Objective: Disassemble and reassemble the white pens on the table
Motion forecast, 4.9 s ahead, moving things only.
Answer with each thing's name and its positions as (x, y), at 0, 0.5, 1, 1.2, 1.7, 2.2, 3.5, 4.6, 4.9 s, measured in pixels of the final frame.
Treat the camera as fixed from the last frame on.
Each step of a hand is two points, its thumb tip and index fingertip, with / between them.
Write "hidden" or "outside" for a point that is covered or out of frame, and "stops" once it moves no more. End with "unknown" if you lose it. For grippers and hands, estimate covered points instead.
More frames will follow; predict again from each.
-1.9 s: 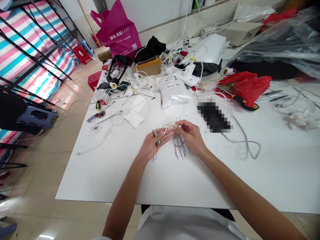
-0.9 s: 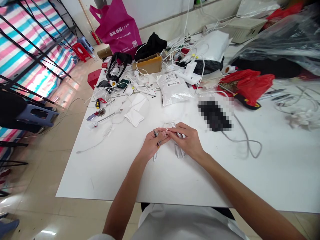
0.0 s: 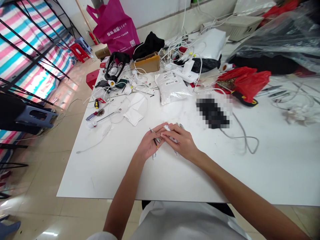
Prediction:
left hand: (162, 134)/(168, 124) (163, 135)/(167, 123) (163, 135)/(168, 123) (163, 135)/(169, 123) (161, 129)/(165, 120) (159, 126)/(160, 125) (162, 128)/(169, 123) (160, 126)/(164, 126) (164, 127)/(170, 128)
right hand: (165, 136)/(161, 135) (165, 136)/(163, 135) (166, 136)/(164, 136) (167, 135)/(164, 136) (169, 131)/(166, 133) (168, 132)/(163, 128) (166, 137)/(162, 136) (168, 133)/(165, 131) (169, 132)/(165, 130)

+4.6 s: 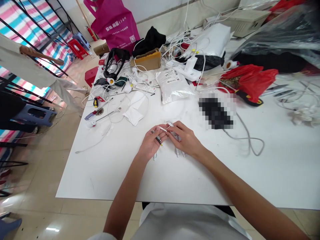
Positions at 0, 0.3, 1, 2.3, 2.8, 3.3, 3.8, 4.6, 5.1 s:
white pen barrel: (174, 130) (176, 130) (173, 133) (186, 119) (178, 125) (175, 129) (179, 129) (173, 133) (172, 134)
left hand: (161, 126)/(166, 126) (165, 128)/(172, 129) (164, 128)/(170, 124) (158, 125)/(161, 125) (166, 129)/(171, 128) (167, 131)/(170, 129) (164, 128)/(168, 128) (162, 127)/(168, 125) (163, 127)/(170, 124)
right hand: (169, 134)/(166, 131) (171, 133)/(167, 131) (169, 137)/(163, 135) (183, 118)/(180, 116) (174, 127)/(171, 122) (169, 133)/(165, 129) (172, 131)/(167, 127) (168, 136)/(162, 133) (167, 136)/(162, 136)

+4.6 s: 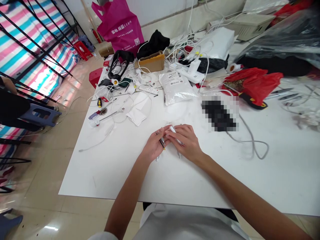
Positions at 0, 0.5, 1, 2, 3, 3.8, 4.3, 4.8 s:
white pen barrel: (175, 134) (174, 134) (176, 133) (179, 132) (176, 133) (178, 133) (175, 135) (178, 128)
left hand: (165, 128)/(171, 126) (166, 127)/(173, 125) (164, 126)/(171, 124) (170, 130)/(175, 127) (166, 127)/(172, 123) (169, 131)/(173, 127) (166, 128)/(173, 124) (157, 124)/(163, 122)
right hand: (171, 136)/(165, 133) (170, 137)/(165, 137) (171, 136)/(166, 133) (174, 134)/(168, 131) (172, 136)/(166, 132) (173, 135)/(166, 133) (170, 136)/(166, 136) (171, 133)/(171, 129)

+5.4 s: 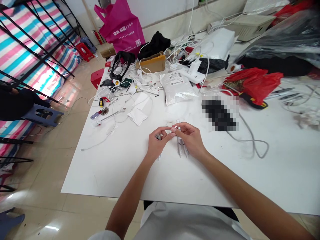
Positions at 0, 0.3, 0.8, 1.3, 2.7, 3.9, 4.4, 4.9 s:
white pen barrel: (178, 126) (177, 129) (181, 132) (178, 130) (174, 129) (160, 132) (162, 132) (163, 134)
gray pen grip section: (158, 137) (157, 136) (151, 133) (150, 133) (152, 135) (142, 131) (145, 130) (146, 132)
small white pen plunger: (170, 132) (168, 131) (162, 127) (165, 126) hidden hidden hidden hidden
left hand: (176, 134)/(172, 129) (173, 132)/(171, 129) (161, 125)/(162, 127) (163, 127)/(163, 128) (165, 128)/(165, 124) (150, 120)/(155, 118) (153, 121)/(157, 121) (157, 123)/(159, 122)
right hand: (173, 129)/(173, 128) (173, 129)/(173, 132) (171, 133)/(167, 131) (176, 131)/(173, 127) (173, 130)/(173, 131) (211, 128)/(228, 112) (211, 126)/(229, 112) (211, 128)/(223, 117)

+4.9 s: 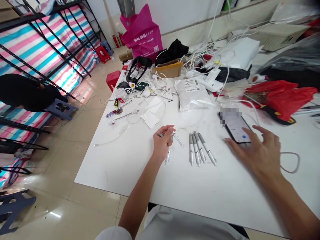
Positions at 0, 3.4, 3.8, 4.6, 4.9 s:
white pen barrel: (178, 139) (177, 137) (176, 138) (188, 133) (201, 136)
gray pen grip section: (161, 135) (161, 135) (160, 135) (165, 137) (169, 135)
left hand: (173, 128)/(173, 127) (172, 127)/(174, 126) (172, 127)/(173, 126) (178, 130)/(180, 126) (172, 128)/(173, 124)

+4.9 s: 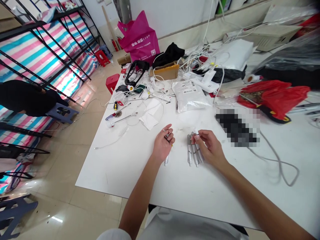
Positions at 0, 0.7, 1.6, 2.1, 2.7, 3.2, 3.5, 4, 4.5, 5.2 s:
white pen barrel: (198, 137) (191, 143) (200, 138) (196, 138) (195, 144) (184, 149) (185, 149) hidden hidden hidden
gray pen grip section: (167, 136) (173, 133) (180, 135) (183, 136) (179, 136) (171, 131) (171, 132) (182, 136) (162, 117) (179, 131)
black ink refill: (167, 139) hidden hidden hidden hidden (171, 136) (171, 136) (187, 149) (189, 142) (190, 138)
left hand: (170, 130)/(171, 126) (174, 129)/(179, 126) (180, 135)/(181, 136) (182, 135)/(182, 135) (178, 132)/(182, 133) (167, 128)/(171, 129) (167, 129)/(170, 131) (178, 134)/(184, 136) (156, 120)/(159, 116) (172, 128)/(178, 131)
right hand: (196, 138)/(196, 135) (189, 146)/(186, 142) (196, 139)/(195, 137) (194, 141)/(191, 138) (188, 145)/(186, 144) (183, 151)/(180, 149) (183, 151)/(180, 148) (185, 149)/(182, 150) (195, 147)/(190, 146) (194, 142)/(188, 141)

